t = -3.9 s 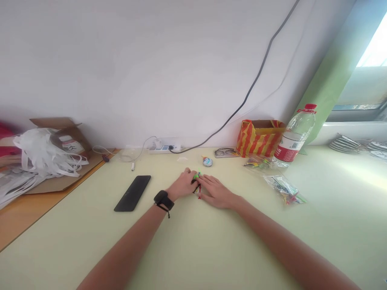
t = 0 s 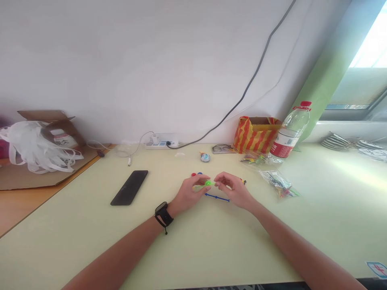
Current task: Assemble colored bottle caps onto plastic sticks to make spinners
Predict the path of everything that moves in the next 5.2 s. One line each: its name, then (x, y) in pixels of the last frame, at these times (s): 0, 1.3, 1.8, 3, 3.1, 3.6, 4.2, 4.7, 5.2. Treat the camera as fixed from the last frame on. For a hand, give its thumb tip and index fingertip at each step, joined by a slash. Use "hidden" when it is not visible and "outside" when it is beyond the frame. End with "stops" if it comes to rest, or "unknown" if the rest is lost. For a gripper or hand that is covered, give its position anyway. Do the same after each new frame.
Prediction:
green cap: (208, 184) (226, 172) stops
blue cap: (200, 173) (205, 182) (206, 185) (211, 178) (216, 175) (219, 171) stops
white cap: hidden hidden hidden hidden hidden hidden (191, 176) (205, 185) (208, 186)
black cap: (196, 183) (196, 183) (196, 183) (196, 183) (196, 183) (198, 184) (202, 189) stops
blue plastic stick: (218, 197) (214, 181) (210, 177) (211, 178) (215, 175) (217, 169) stops
green plastic stick: (212, 184) hidden hidden hidden hidden (228, 173) stops
white plastic stick: hidden hidden hidden hidden hidden (222, 182) (224, 172) (204, 184) (203, 187)
left hand: (211, 188)/(211, 180) (202, 185)/(204, 184) (207, 189)/(208, 186) (203, 191)/(208, 176) (199, 191)/(205, 179) (199, 188)/(200, 186) (193, 179)/(196, 173) (212, 188)/(211, 183) (213, 190)/(215, 186)
right hand: (217, 183)/(215, 183) (222, 181)/(217, 182) (217, 183)/(216, 181) (221, 179)/(220, 179) (225, 175)/(225, 176) (229, 184)/(229, 187) (228, 174)/(227, 176) (214, 184)/(208, 185) (214, 187)/(214, 188)

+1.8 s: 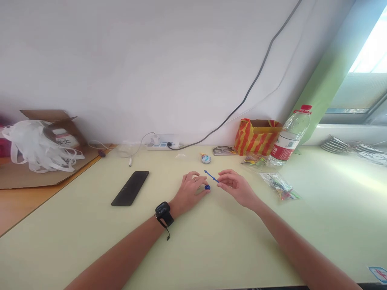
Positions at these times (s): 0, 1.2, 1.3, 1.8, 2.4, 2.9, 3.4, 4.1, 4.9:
blue cap: (207, 187) (213, 180) (217, 176) (220, 173) stops
white cap: hidden hidden hidden hidden (192, 177) (207, 186) (210, 188) (208, 188) (215, 175)
black cap: (198, 184) (198, 184) (198, 184) (199, 186) (203, 190) stops
blue plastic stick: (213, 178) (213, 180) (216, 176) (219, 171) stops
white plastic stick: hidden hidden hidden (223, 183) (225, 174) (206, 185) (205, 188) (207, 188) (213, 173)
left hand: (208, 191)/(209, 188) (204, 192)/(209, 177) (200, 193)/(206, 180) (200, 189)/(201, 187) (194, 180)/(197, 174) (213, 190)/(212, 184) (215, 191)/(217, 188) (212, 190)/(212, 186) (196, 182)/(196, 180)
right hand: (219, 184)/(218, 182) (223, 181)/(221, 181) (226, 177)/(226, 178) (230, 186)/(230, 189) (229, 175)/(228, 177) (216, 185)/(210, 187) (216, 188)/(215, 189) (217, 189)/(215, 188) (249, 183)/(246, 185)

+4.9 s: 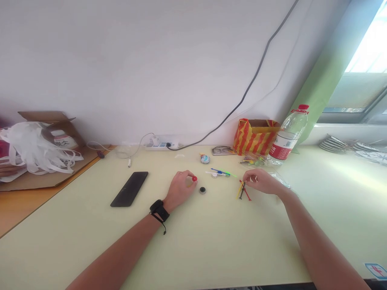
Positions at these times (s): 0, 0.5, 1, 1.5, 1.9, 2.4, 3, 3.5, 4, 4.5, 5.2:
red cap: (194, 179) (196, 177) (201, 178) (204, 179) (208, 187) (206, 184) hidden hidden hidden (192, 178) (192, 178)
red plastic stick: (246, 192) (248, 191) (244, 176) (223, 172) (206, 186) (211, 183) (194, 178) stops
black plastic stick: (242, 190) (242, 190) (242, 190) (242, 190) (242, 190) (242, 190) (242, 190) (223, 183) (211, 182) (206, 190) (210, 191)
left hand: (196, 181)/(195, 180) (197, 180)/(198, 175) (205, 183)/(205, 175) (209, 186)/(208, 175) (214, 192)/(215, 183) (209, 187)/(210, 182) (196, 178)/(195, 170) (206, 193)/(207, 193) (205, 191)/(201, 189) (214, 193)/(216, 189) (207, 190)/(210, 182)
right hand: (248, 183)/(246, 185) (245, 186)/(246, 189) (246, 178)/(243, 175) (232, 173)/(227, 173) (216, 187)/(213, 183) (221, 181)/(219, 177) (233, 188)/(229, 190) (225, 183)/(225, 185) (221, 181)/(216, 182) (216, 189)/(211, 189) (242, 187)/(235, 190)

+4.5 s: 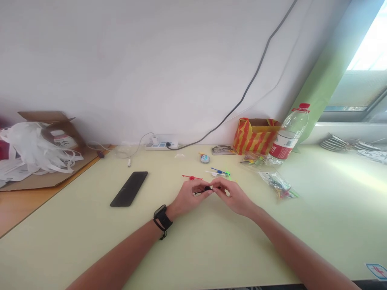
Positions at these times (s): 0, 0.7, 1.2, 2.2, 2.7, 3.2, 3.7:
red cap: (192, 178) (192, 178) (192, 178) (192, 178) (200, 180) (207, 183) (207, 182)
yellow cap: hidden hidden (193, 190) (207, 186) (212, 184) (219, 189) (219, 189)
red plastic stick: (192, 177) (192, 177) (192, 177) (192, 177) (192, 177) (211, 182) (207, 181)
black plastic stick: (204, 191) (208, 191) (207, 189) (207, 189) (207, 189) (213, 187) (204, 188)
yellow plastic stick: hidden (236, 189) (236, 186) (203, 189) (211, 184) (217, 187) (217, 187)
left hand: (213, 193)/(216, 189) (207, 190)/(209, 182) (196, 187)/(196, 185) (213, 191)/(214, 186) (207, 186)/(205, 173) (206, 187)/(207, 171) (197, 159)/(195, 159)
right hand: (215, 189)/(210, 189) (241, 187)/(235, 189) (237, 186)/(237, 188) (215, 188)/(209, 183) (220, 184)/(214, 181) (225, 180)/(222, 171) (221, 185)/(218, 184)

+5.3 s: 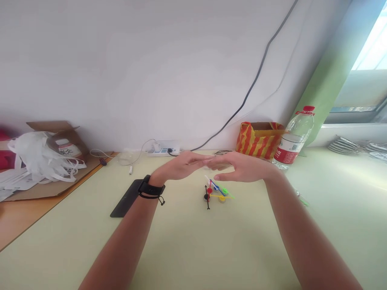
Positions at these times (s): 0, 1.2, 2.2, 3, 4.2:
small clear zip bag: (204, 164) (227, 169) (195, 168) (191, 169) (201, 173)
green cap: (224, 192) (224, 192) (224, 192) (224, 170) (196, 174)
blue cap: (216, 188) (216, 188) (216, 188) (223, 159) (210, 157)
blue plastic stick: (217, 188) (217, 188) (217, 188) (227, 157) (214, 158)
green plastic stick: (226, 193) (226, 193) (226, 193) (226, 168) (198, 176)
left hand: (210, 163)/(216, 164) (192, 164)/(196, 159) (193, 173)/(202, 160) (190, 174)/(196, 158) (201, 173)/(214, 164)
right hand: (217, 178)/(207, 169) (239, 204)/(206, 170) (222, 164)/(222, 169) (222, 165)/(227, 164) (216, 154)/(212, 150)

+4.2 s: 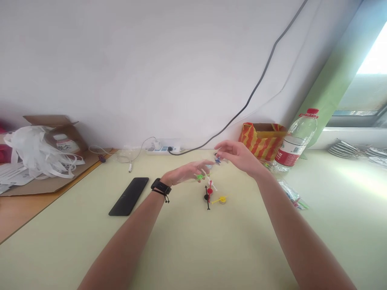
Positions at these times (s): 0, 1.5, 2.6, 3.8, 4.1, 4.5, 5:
small clear zip bag: (202, 173) (199, 172) (194, 166) (198, 172) (205, 175) (204, 173) (203, 172)
green cap: (200, 176) (197, 175) (195, 167) (198, 181) (205, 185) (203, 184) (201, 181)
blue cap: (217, 160) (224, 148) (193, 167) (199, 178) (207, 181) (205, 180) hidden
white cap: (211, 184) (211, 184) (210, 185) (229, 143) (215, 143) hidden hidden
red cap: (210, 191) (210, 191) (210, 191) (226, 152) (214, 149) (210, 163) (205, 177)
blue plastic stick: (216, 159) (223, 152) (191, 168) (202, 177) (209, 181) (208, 179) (206, 179)
green plastic stick: (200, 176) (197, 175) (194, 169) (196, 182) (205, 186) (201, 185) (200, 182)
white plastic stick: (212, 184) (212, 184) (210, 181) (231, 137) (217, 139) (206, 152) hidden
red plastic stick: (210, 190) (210, 190) (210, 190) (223, 156) (210, 154) (204, 163) (204, 175)
left hand: (202, 173)/(215, 164) (200, 170)/(212, 163) (193, 161)/(203, 150) (200, 153)/(197, 151) (205, 164)/(204, 164) (200, 162)/(203, 161) (198, 161)/(202, 162)
right hand: (218, 154)/(215, 150) (230, 139)/(231, 139) (211, 189)/(208, 187) (228, 144)/(229, 140) (217, 144)/(218, 141) (207, 156)/(204, 154) (207, 156)/(207, 158)

